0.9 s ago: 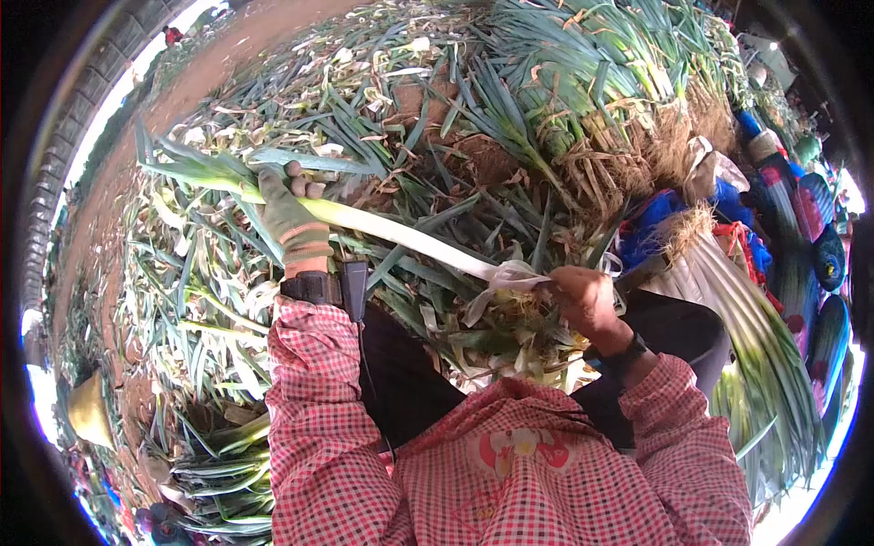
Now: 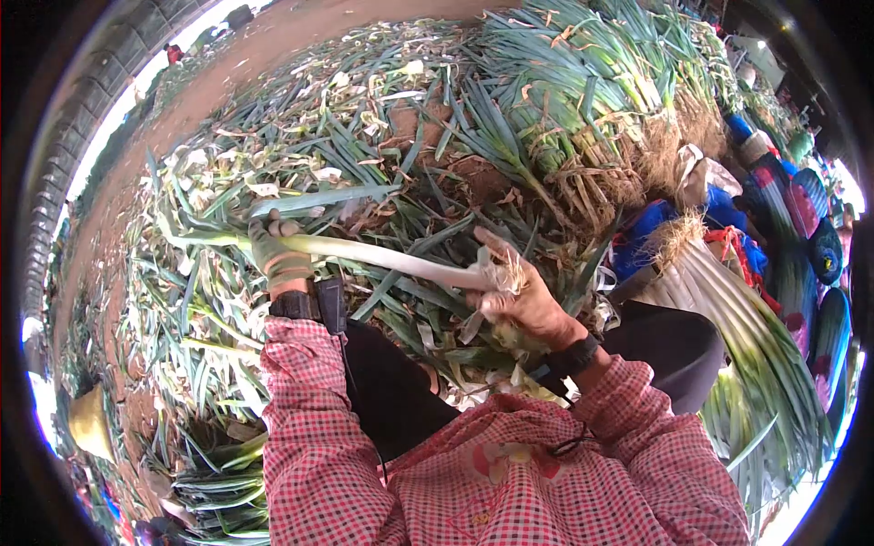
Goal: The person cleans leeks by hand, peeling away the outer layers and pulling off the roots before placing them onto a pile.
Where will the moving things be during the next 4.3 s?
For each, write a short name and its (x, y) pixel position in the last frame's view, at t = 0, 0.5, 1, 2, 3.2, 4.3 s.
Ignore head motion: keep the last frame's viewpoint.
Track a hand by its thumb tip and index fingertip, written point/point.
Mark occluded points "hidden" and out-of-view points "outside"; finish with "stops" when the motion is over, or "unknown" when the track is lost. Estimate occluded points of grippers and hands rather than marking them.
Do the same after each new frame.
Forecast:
leek with long white stalk: (335, 247) (318, 247) (373, 219) (406, 196) (392, 190) (399, 185)
pale outer leek layer: (497, 277) (592, 390) hidden hidden hidden hidden
left hand: (253, 216)/(263, 212) (284, 236)/(270, 229) (314, 195)/(311, 195) (373, 144)/(388, 154) (357, 146)/(365, 155) (343, 129)/(357, 130)
right hand: (484, 311)/(478, 241) (617, 392)/(594, 366) (543, 257)/(543, 215) (524, 269)/(528, 250) (531, 244)/(530, 232) (526, 250)/(529, 254)

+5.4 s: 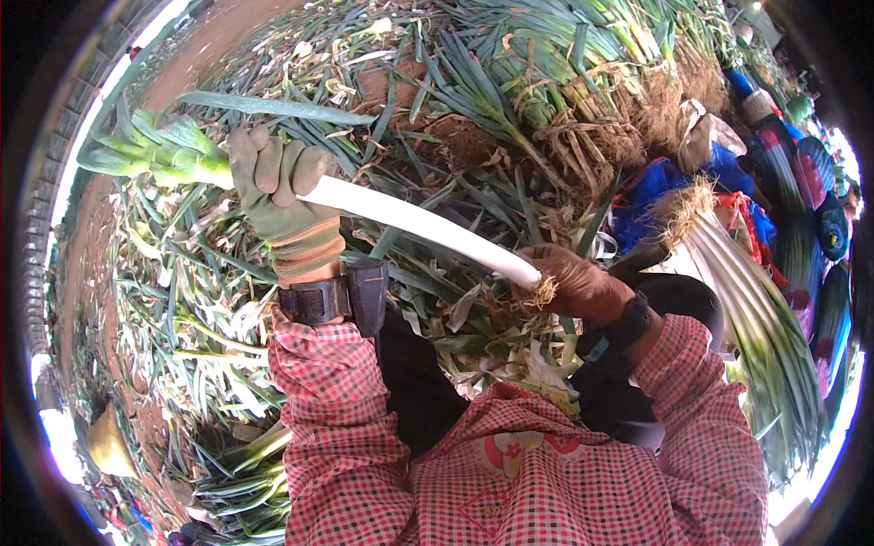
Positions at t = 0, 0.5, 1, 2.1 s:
leek with long white stalk: (341, 195) (407, 156) (675, 114) hidden
left hand: (236, 144)/(250, 141) (371, 125)/(382, 120) (500, 186)/(452, 125) (688, 210)/(678, 182)
right hand: (518, 259)/(503, 272) (480, 257)/(487, 169) (755, 51)/(720, 98) unknown

